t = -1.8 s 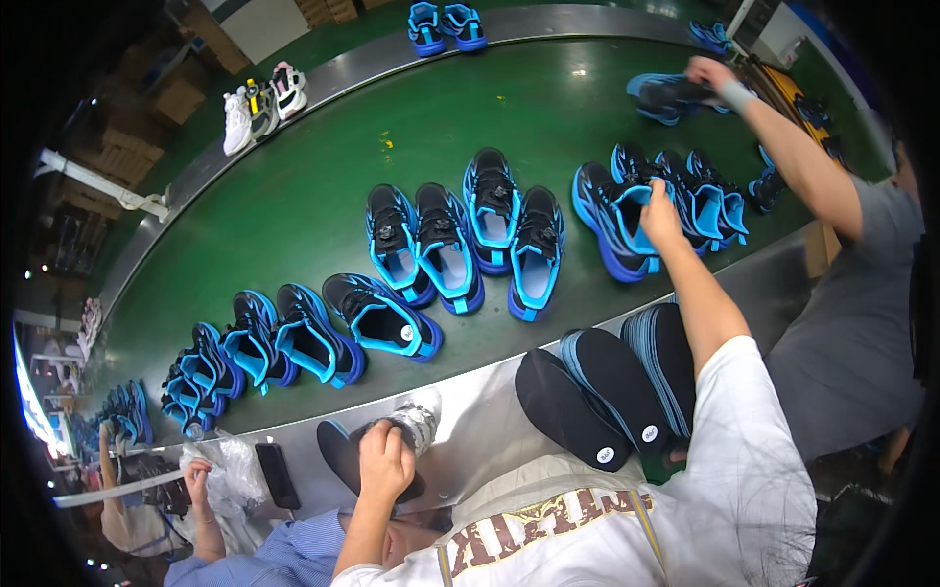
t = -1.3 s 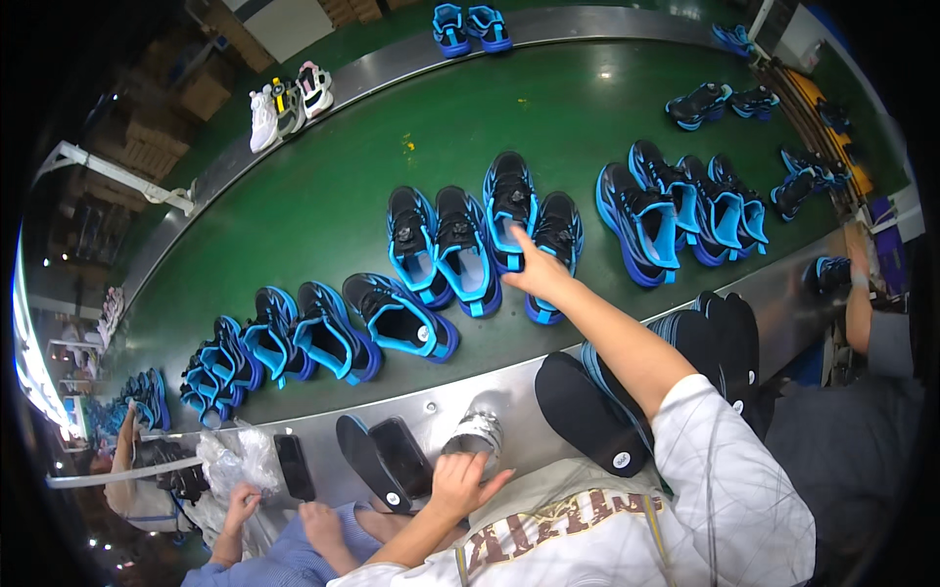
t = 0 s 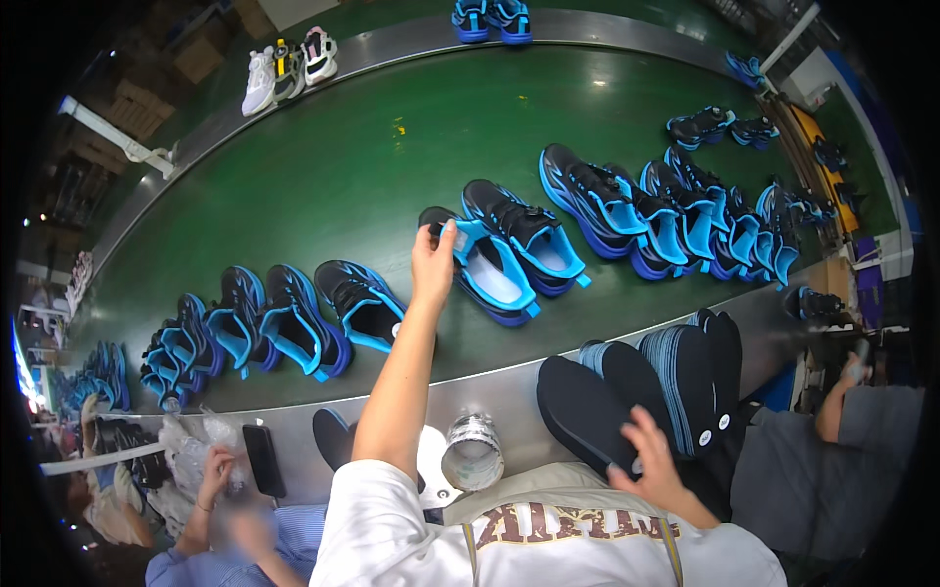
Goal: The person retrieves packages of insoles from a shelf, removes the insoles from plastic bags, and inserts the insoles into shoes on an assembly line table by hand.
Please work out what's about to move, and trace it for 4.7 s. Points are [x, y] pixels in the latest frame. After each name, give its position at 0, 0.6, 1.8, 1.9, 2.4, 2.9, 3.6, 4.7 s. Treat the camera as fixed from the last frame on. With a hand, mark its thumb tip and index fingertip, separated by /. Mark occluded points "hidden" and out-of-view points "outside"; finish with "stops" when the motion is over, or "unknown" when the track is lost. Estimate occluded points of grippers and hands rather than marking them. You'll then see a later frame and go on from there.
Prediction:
black and blue sneaker: [479, 269] [483, 282] [487, 286] [485, 284] [486, 283] [491, 282] [482, 279] [508, 283]
black insole with blue underside: [587, 415] [511, 295] [512, 290] [505, 284] [508, 287] [513, 288] hidden [526, 303]
left hand: [456, 225]/[448, 229] [476, 243]/[470, 254] [480, 254]/[470, 261] [480, 253]/[471, 259] [476, 254]/[472, 266] [475, 258]/[467, 258] [493, 270]/[490, 253] [436, 257]/[437, 255]
right hand: [611, 466]/[625, 430] [541, 315]/[542, 313] [545, 310]/[546, 306] [523, 301]/[521, 296] [533, 320]/[537, 308] [518, 311]/[520, 307] [485, 300]/[475, 286] [609, 367]/[603, 341]

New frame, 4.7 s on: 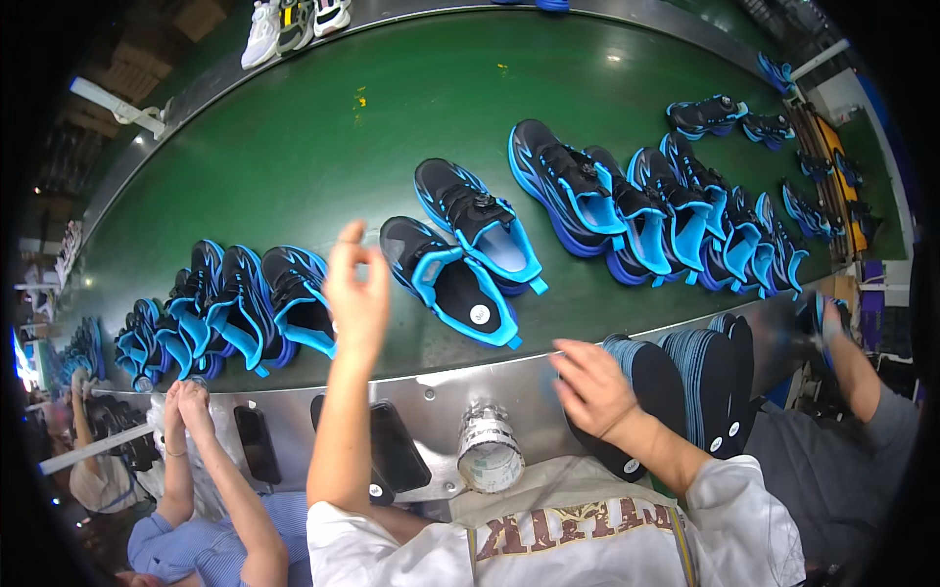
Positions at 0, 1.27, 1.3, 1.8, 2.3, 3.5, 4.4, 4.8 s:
black and blue sneaker: [477, 225] [494, 239] [495, 242] [516, 257] [513, 257] [513, 258] [531, 282] [531, 282]
black insole with blue underside: [595, 415] [606, 293] [593, 289] [537, 268] [533, 269] [546, 280] [560, 299] [560, 299]
black insole with blue underside: hidden hidden hidden hidden hidden [646, 396] [655, 379] [658, 390]
left hand: [371, 251]/[371, 251] [481, 206]/[462, 210] [482, 209]/[465, 222] [512, 232]/[495, 240] [515, 231]/[496, 247] [524, 258]/[512, 235] [395, 175]/[383, 187] [580, 207]/[578, 150]
right hand: [562, 386]/[557, 358] [595, 282]/[604, 284] [587, 282]/[599, 286] [555, 290]/[555, 288] [557, 310]/[559, 299] [559, 326]/[578, 315] [643, 408]/[647, 378] [670, 442]/[685, 407]

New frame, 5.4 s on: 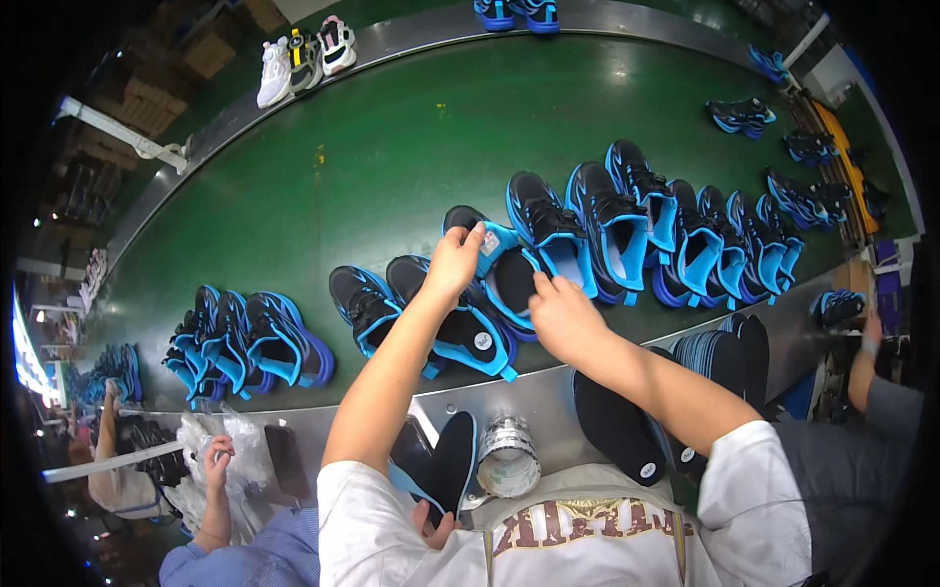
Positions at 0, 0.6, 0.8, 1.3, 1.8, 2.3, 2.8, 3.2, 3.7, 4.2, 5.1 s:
black and blue sneaker: [498, 270] [503, 273] [503, 272] [510, 276] [510, 276] [500, 277] [503, 272] [481, 257] stops
black and blue sneaker: [552, 238] [552, 238] [552, 238] [552, 238] [552, 238] [552, 238] [552, 238] [552, 238] [558, 253] [546, 262] [546, 270]
black insole with blue underside: hidden hidden hidden hidden hidden hidden [706, 375] [707, 382] [683, 308] [562, 276] [743, 382]
left hand: [480, 223]/[473, 235] [490, 227]/[479, 247] [491, 226]/[481, 247] [502, 233]/[489, 253] [501, 232]/[490, 247] [499, 274]/[483, 258] [464, 258]/[472, 244] [504, 220]/[498, 209] [564, 220]/[546, 204] [548, 230]/[524, 236] [511, 245]/[506, 242]
right hand: [541, 315]/[542, 305] [532, 307]/[539, 299] [520, 299]/[517, 294] [544, 303]/[537, 296] [540, 309]/[535, 295] [544, 346]/[550, 333] [586, 351]/[583, 323] [704, 431]/[721, 406] [675, 302]/[674, 303] [566, 303]/[574, 288] [775, 405]/[782, 394]

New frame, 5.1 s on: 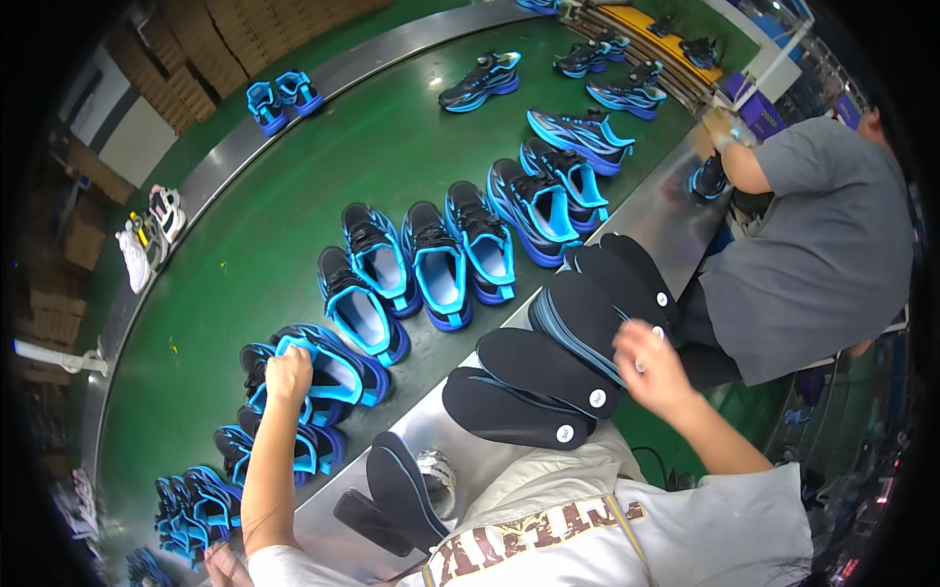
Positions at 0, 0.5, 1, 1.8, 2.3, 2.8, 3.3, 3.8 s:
black and blue sneaker: [332, 365] [322, 370] [317, 373] [317, 370] [326, 368] [322, 371] [315, 372] [312, 358]
black insole with blue underside: [639, 274] [635, 266] [341, 393] [317, 378] [324, 377] [310, 382] [276, 383] [276, 383]
left hand: [300, 359]/[296, 359] [244, 392]/[254, 410] [305, 349]/[286, 345] [297, 350]/[302, 357] [299, 352]/[300, 356] [300, 351]/[302, 361] [310, 371]/[306, 370] [299, 424]/[306, 419]
right hand: [622, 360]/[622, 345] [667, 273]/[671, 254] [348, 379]/[359, 377] [354, 385]/[356, 380] [366, 378]/[364, 370] [361, 387]/[364, 374] [401, 410]/[395, 396] [349, 396]/[326, 364]

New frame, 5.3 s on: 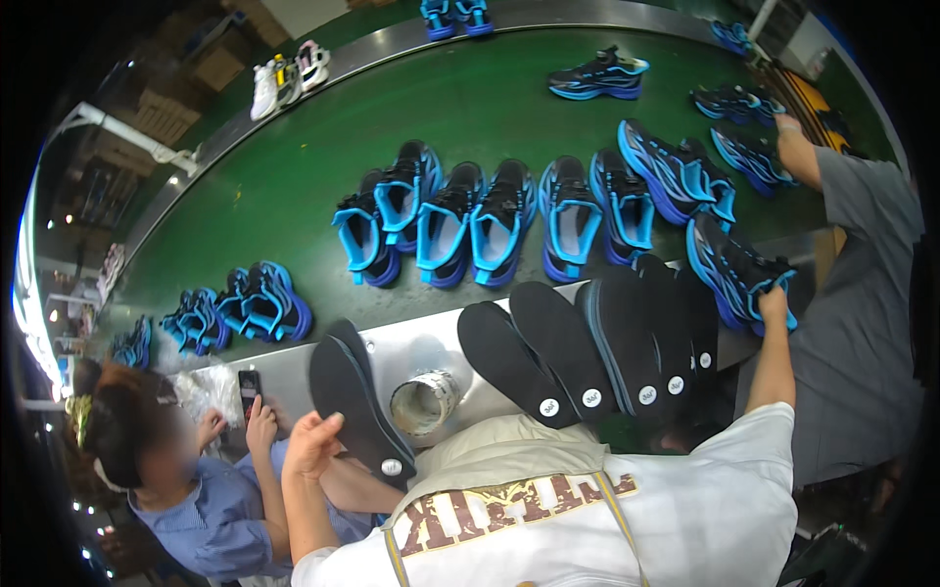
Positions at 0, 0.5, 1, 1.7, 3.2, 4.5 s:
black and blue sneaker: [366, 232] [366, 232] [366, 232] [366, 232] [463, 204] [478, 215]
black and blue sneaker: [448, 225] [448, 225] [454, 220] [565, 172] [556, 166] [556, 166]
black and blue sneaker: [502, 222] [502, 222] [509, 212] [601, 155] [590, 147] [590, 147]
black insole with blue underside: hidden hidden hidden hidden [519, 208] [499, 228]
small bunch of black insoles: [357, 405] [521, 346] [521, 346] [521, 346] hidden hidden
small cylindrical jar: [425, 404] [425, 404] [436, 384] [453, 382] [458, 346] [458, 346]
left hand: [340, 414]/[328, 425] [509, 379]/[502, 397] [465, 413]/[462, 388] [467, 418]/[479, 407] [467, 200]/[458, 174] [477, 186]/[470, 200]
right hand: [761, 291]/[770, 286] [589, 358]/[585, 333] [440, 292]/[460, 253] [634, 220]/[611, 171] [552, 236]/[559, 235] [500, 246]/[505, 243]

